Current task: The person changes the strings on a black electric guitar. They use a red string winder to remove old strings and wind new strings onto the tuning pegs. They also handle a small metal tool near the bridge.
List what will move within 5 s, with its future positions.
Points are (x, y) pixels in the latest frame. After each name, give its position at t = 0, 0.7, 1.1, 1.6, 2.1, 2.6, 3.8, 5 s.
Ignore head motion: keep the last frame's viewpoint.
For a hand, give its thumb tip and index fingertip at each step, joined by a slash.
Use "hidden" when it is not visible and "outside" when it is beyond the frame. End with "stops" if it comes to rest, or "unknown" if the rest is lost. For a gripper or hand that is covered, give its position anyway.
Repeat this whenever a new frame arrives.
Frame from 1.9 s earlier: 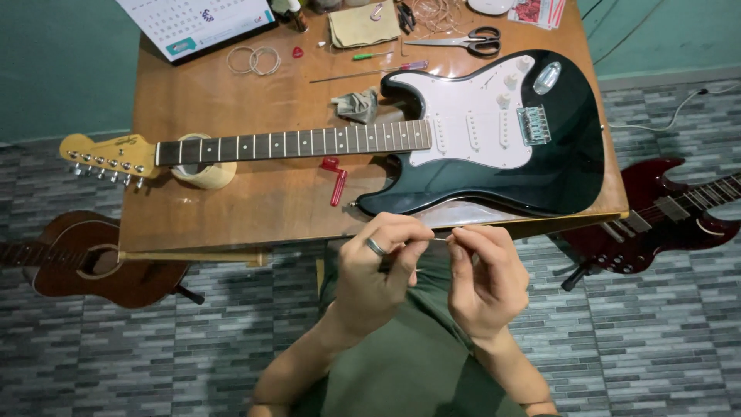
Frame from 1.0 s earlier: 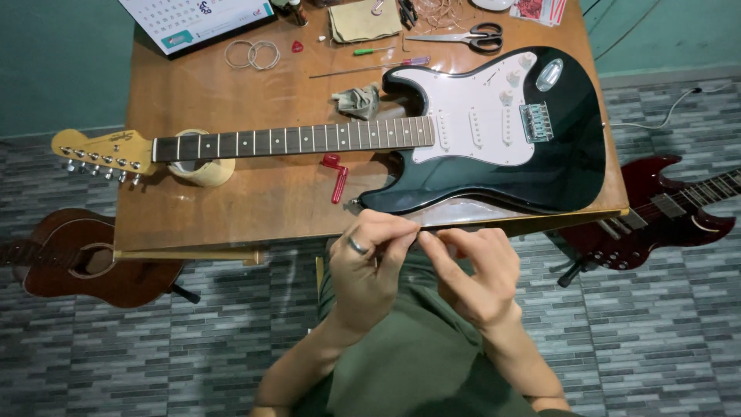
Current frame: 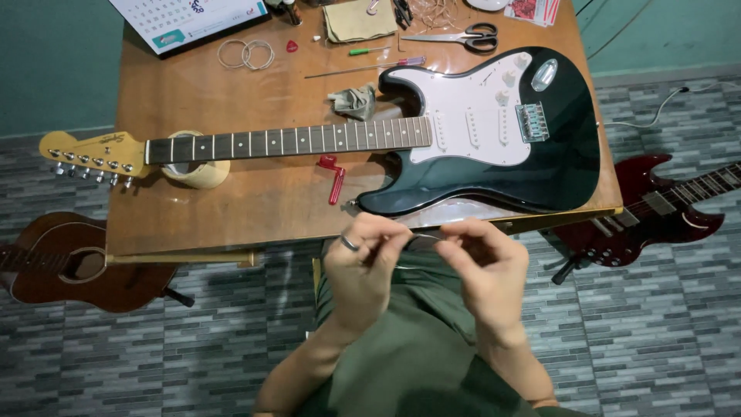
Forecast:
thin metal guitar string: (425, 236) (430, 241) (414, 211) (422, 240) (405, 231) (395, 234) (436, 225) (432, 254)
left hand: (408, 229)/(408, 227) (416, 235)/(415, 233) (377, 212)/(379, 207) (414, 241)/(411, 239) (363, 207)/(365, 203) (348, 210)/(349, 205) (424, 247)/(427, 219) (425, 260)/(426, 248)
right hand: (443, 237)/(448, 231) (435, 231)/(430, 220) (448, 237)/(445, 221) (427, 227)/(421, 214) (439, 229)/(439, 213) (422, 234)/(416, 231) (452, 215)/(446, 217) (443, 251)/(439, 256)

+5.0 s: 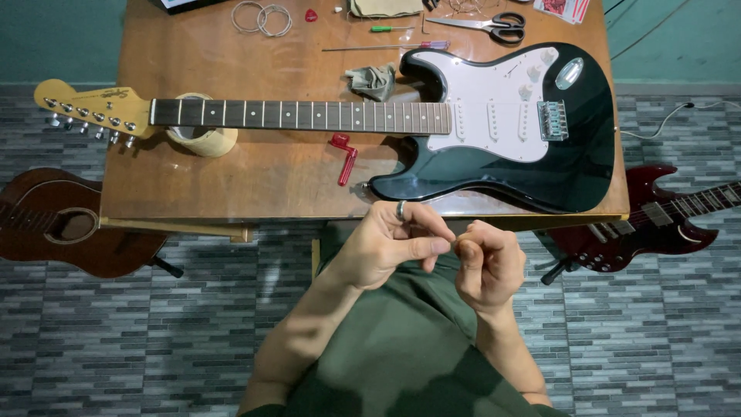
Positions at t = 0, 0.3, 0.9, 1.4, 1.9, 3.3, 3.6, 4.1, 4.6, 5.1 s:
thin metal guitar string: (454, 241) (438, 247) (446, 220) (447, 213) (446, 227) (446, 248) (448, 251) (443, 264) (447, 258) (449, 260)
left hand: (448, 246)/(449, 235) (436, 233)/(436, 227) (429, 244)/(438, 217) (427, 222)/(433, 212) (423, 233)/(439, 241) (434, 251)/(432, 247) (435, 250)/(435, 246) (433, 260)/(440, 261) (436, 253)/(437, 248) (437, 258)/(439, 254)
right hand: (466, 239)/(459, 243) (438, 261)/(438, 264) (469, 213)/(459, 221) (474, 201)/(471, 192) (464, 217)/(458, 215) (467, 269)/(462, 260) (447, 275)/(461, 259) (464, 265)/(451, 267) (460, 260)/(455, 245) (459, 257)/(457, 253)

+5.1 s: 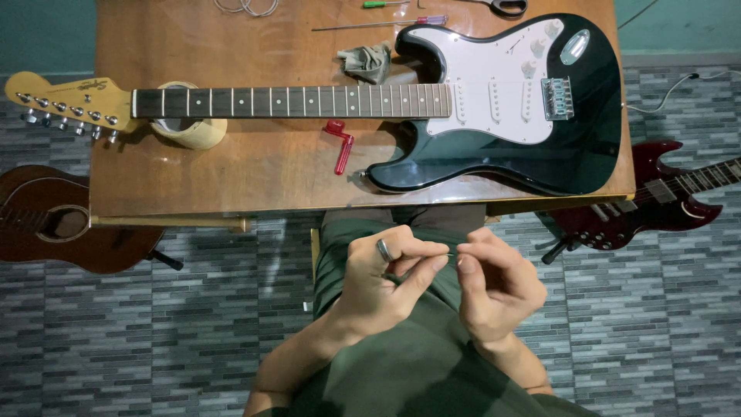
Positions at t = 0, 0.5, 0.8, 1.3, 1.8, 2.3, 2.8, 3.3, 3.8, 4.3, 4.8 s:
thin metal guitar string: (453, 255) (437, 248) (447, 249) (449, 242) (447, 241) (440, 241) (441, 234) (443, 238) (440, 228) (432, 235) (438, 224)
left hand: (440, 253)/(443, 249) (429, 249)/(426, 248) (439, 255)/(435, 251) (445, 246)/(444, 239) (441, 251)/(439, 246) (432, 238)/(438, 240) (438, 237)/(439, 233) (437, 240)/(437, 237) (438, 226)/(442, 237) (414, 221)/(428, 234) (427, 222)/(429, 229)
right hand: (463, 251)/(461, 248) (440, 271)/(441, 252) (460, 251)/(452, 249) (458, 242)/(447, 242) (461, 234)/(450, 237) (451, 239)/(446, 243) (451, 233)/(442, 236) (453, 239)/(447, 240) (445, 233)/(443, 224) (441, 237)/(437, 227) (454, 224)/(449, 220)

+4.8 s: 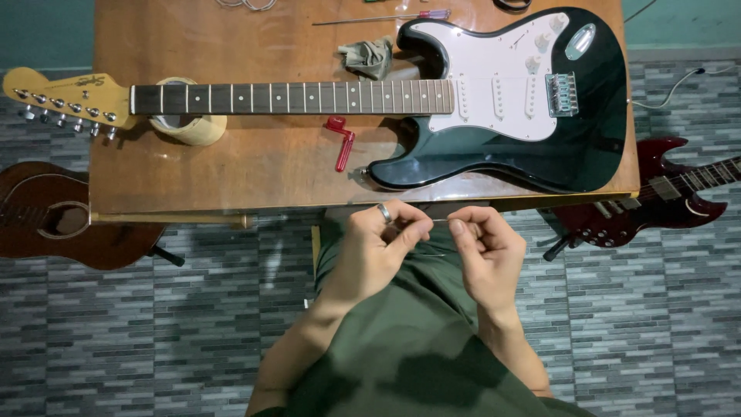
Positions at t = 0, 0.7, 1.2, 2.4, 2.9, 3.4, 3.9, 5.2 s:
thin metal guitar string: (440, 220) (445, 235) (450, 231) (452, 232) (452, 230) (451, 246) (439, 227) (457, 185)
left hand: (429, 219)/(431, 226) (435, 236)/(434, 237) (431, 241)/(434, 227) (436, 237)/(431, 227) (430, 230)/(454, 231) (441, 229)/(442, 233) (423, 217)/(429, 210) (388, 214)/(403, 199)
right hand: (456, 221)/(451, 216) (456, 237)/(452, 229) (463, 233)/(466, 230) (471, 231)/(469, 226) (467, 231)/(456, 233) (487, 225)/(479, 210) (447, 222)/(439, 218) (546, 176)/(534, 175)

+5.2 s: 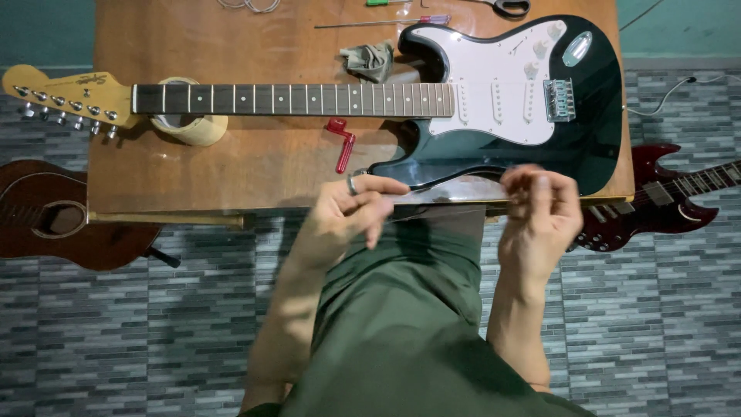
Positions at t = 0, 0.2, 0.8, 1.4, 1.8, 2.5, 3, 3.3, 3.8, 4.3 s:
thin metal guitar string: (457, 182) (467, 191) (465, 176) (460, 164) (475, 170) (504, 231) (462, 225) (456, 229) (459, 247) (450, 229)
left hand: (389, 209)/(404, 194) (391, 244)/(392, 247) (443, 221)/(434, 150) (393, 158)/(407, 175) (342, 136)/(354, 139) (484, 249)/(491, 234) (438, 226)/(427, 231) (453, 236)/(453, 235) (449, 248)/(457, 237) (441, 235)/(444, 229)
right hand: (545, 175)/(533, 174) (578, 174)/(565, 172) (517, 195)/(495, 223) (526, 190)/(517, 194) (536, 203)/(521, 196) (595, 214)/(592, 197) (489, 228)/(489, 232) (456, 235)/(448, 218) (478, 233)/(465, 235) (453, 229)/(451, 220)

